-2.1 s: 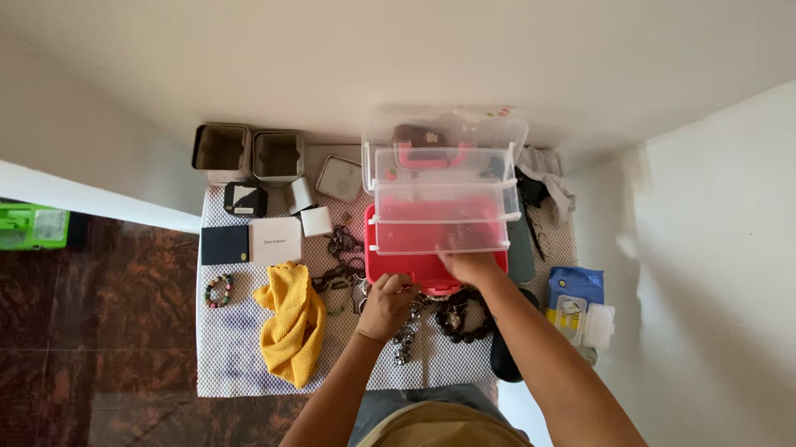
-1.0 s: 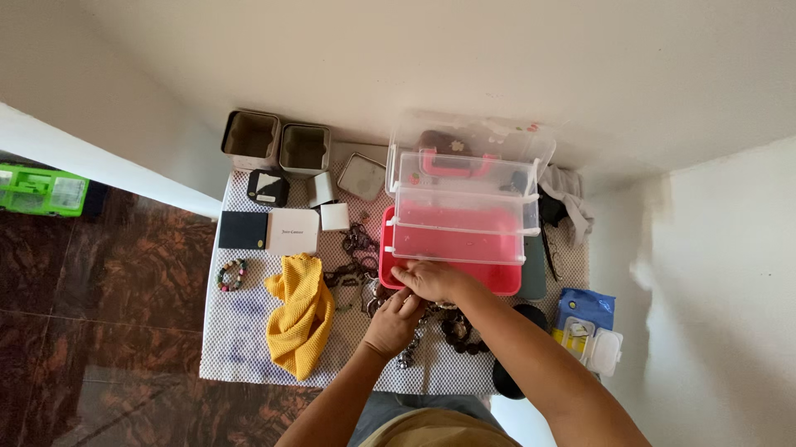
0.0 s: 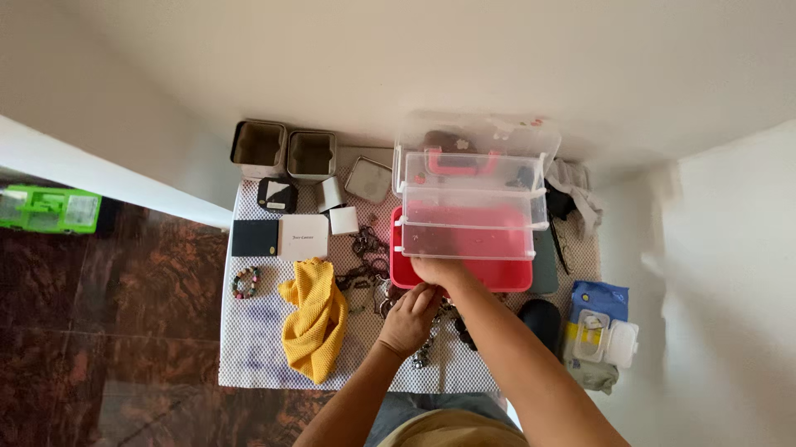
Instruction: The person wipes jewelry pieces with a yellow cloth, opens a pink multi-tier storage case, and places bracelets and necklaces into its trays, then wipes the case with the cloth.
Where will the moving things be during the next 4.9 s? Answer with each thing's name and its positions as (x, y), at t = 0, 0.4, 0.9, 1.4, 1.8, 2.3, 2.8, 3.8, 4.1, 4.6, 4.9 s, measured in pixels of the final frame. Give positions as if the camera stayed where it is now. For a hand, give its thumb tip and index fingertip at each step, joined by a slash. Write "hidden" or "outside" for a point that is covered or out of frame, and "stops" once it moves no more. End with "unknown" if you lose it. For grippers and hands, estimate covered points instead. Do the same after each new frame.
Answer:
crumpled white wipe: hidden hidden hidden hidden hidden (474, 275) (450, 272) (428, 266) (435, 272) (441, 268) (418, 263)
left hand: (430, 312)/(438, 289) (429, 311)/(437, 285) (429, 309)/(437, 284) (426, 310)/(435, 284) (422, 313)/(433, 285) (418, 312)/(431, 285) (418, 312)/(432, 285) (418, 313)/(432, 286) (419, 314)/(433, 286) (401, 310)/(414, 287) (386, 307)/(395, 284)
right hand: (412, 246)/(407, 219) (466, 243)/(480, 220) (467, 256)/(486, 240) (457, 264)/(461, 259) (468, 262)/(482, 277) (484, 284)/(482, 279) (462, 273)/(454, 271) (430, 276)/(427, 255) (432, 281)/(428, 261) (447, 275)/(440, 264) (428, 277)/(421, 269)

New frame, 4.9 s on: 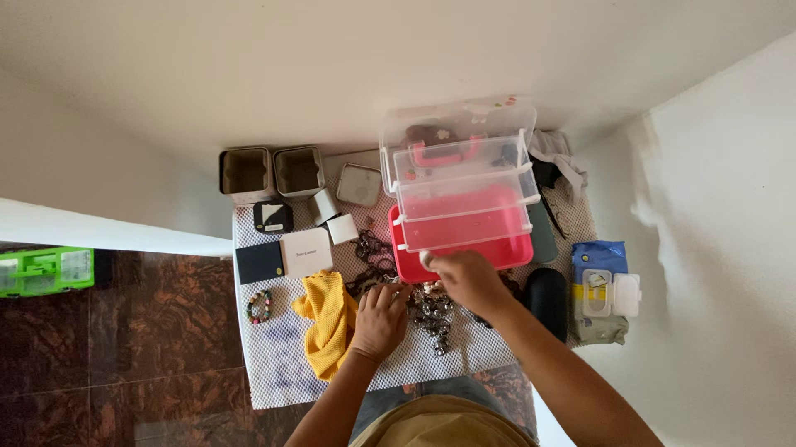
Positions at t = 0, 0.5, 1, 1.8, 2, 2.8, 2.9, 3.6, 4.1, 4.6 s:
crumpled white wipe: (427, 260) hidden hidden (403, 269) (407, 276) (382, 289) (382, 289) (390, 257) (386, 220) (394, 268)
left hand: (404, 309)/(408, 285) (394, 312)/(401, 284) (393, 313)/(399, 287) (391, 311)/(399, 280) (390, 311)/(397, 283) (379, 294)/(379, 294) (378, 295)/(379, 291) (391, 261)/(392, 254) (389, 227)/(389, 225) (395, 281)/(397, 274)
right hand: (439, 271)/(430, 265) (408, 264)/(409, 258) (398, 275)/(410, 280) (402, 274)/(401, 275) (411, 278)/(404, 278) (389, 305)/(385, 295) (388, 307)/(382, 295) (400, 280)/(398, 272) (402, 281)/(401, 274) (408, 289)/(405, 272)

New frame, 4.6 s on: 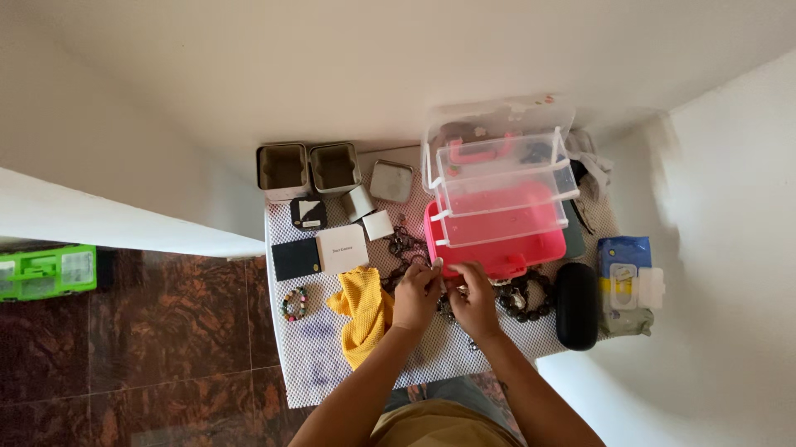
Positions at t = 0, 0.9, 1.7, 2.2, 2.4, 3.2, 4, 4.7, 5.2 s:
pink multi-tier storage case: (498, 202) (492, 202) (494, 199) (484, 198) (486, 195) (470, 198) (464, 199) (481, 195) (488, 201)
crumpled white wipe: (437, 264) (456, 268) (543, 246) (588, 231) (610, 211) (574, 185) (592, 217) (610, 248) (584, 263)
left hand: (438, 277)/(439, 270) (434, 286)/(439, 275) (514, 276)/(517, 258) (526, 268)/(527, 256) (548, 260)/(550, 247) (552, 262)/(556, 252) (548, 260)/(552, 252) (571, 261)/(572, 244) (577, 277)/(567, 254)
right hand: (452, 285)/(450, 268) (454, 283)/(452, 265) (544, 262)/(539, 249) (586, 246)/(579, 235) (599, 228)/(598, 224) (563, 186)/(560, 182) (565, 201)/(563, 198) (597, 256)/(593, 249) (565, 267)/(564, 263)

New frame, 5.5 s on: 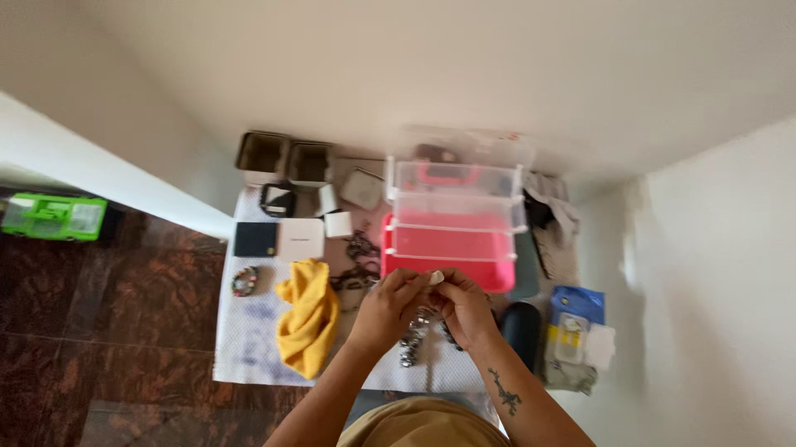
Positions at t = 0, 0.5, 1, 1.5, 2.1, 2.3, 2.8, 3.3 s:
pink multi-tier storage case: (450, 221) (450, 221) (450, 221) (450, 221) (450, 221) (450, 221) (434, 229) (441, 230)
crumpled white wipe: (435, 278) hidden hidden hidden (365, 162) stops
yellow cloth: (307, 317) (307, 317) (307, 317) (307, 317) (299, 320) (320, 325) (484, 198) (449, 204)
left hand: (420, 298)/(427, 276) (357, 185)/(359, 182) (371, 163)/(375, 161) (349, 174)/(356, 155) (291, 320)/(294, 318) (316, 299)/(321, 298) (391, 231)/(369, 192) (394, 226)/(383, 195)
right hand: (438, 281)/(434, 277) (360, 280)/(357, 275) (356, 305)/(353, 301) (337, 309)/(338, 309) (311, 326)/(317, 310) (318, 320)/(331, 285) (481, 218)/(481, 196) (414, 215)/(413, 195)

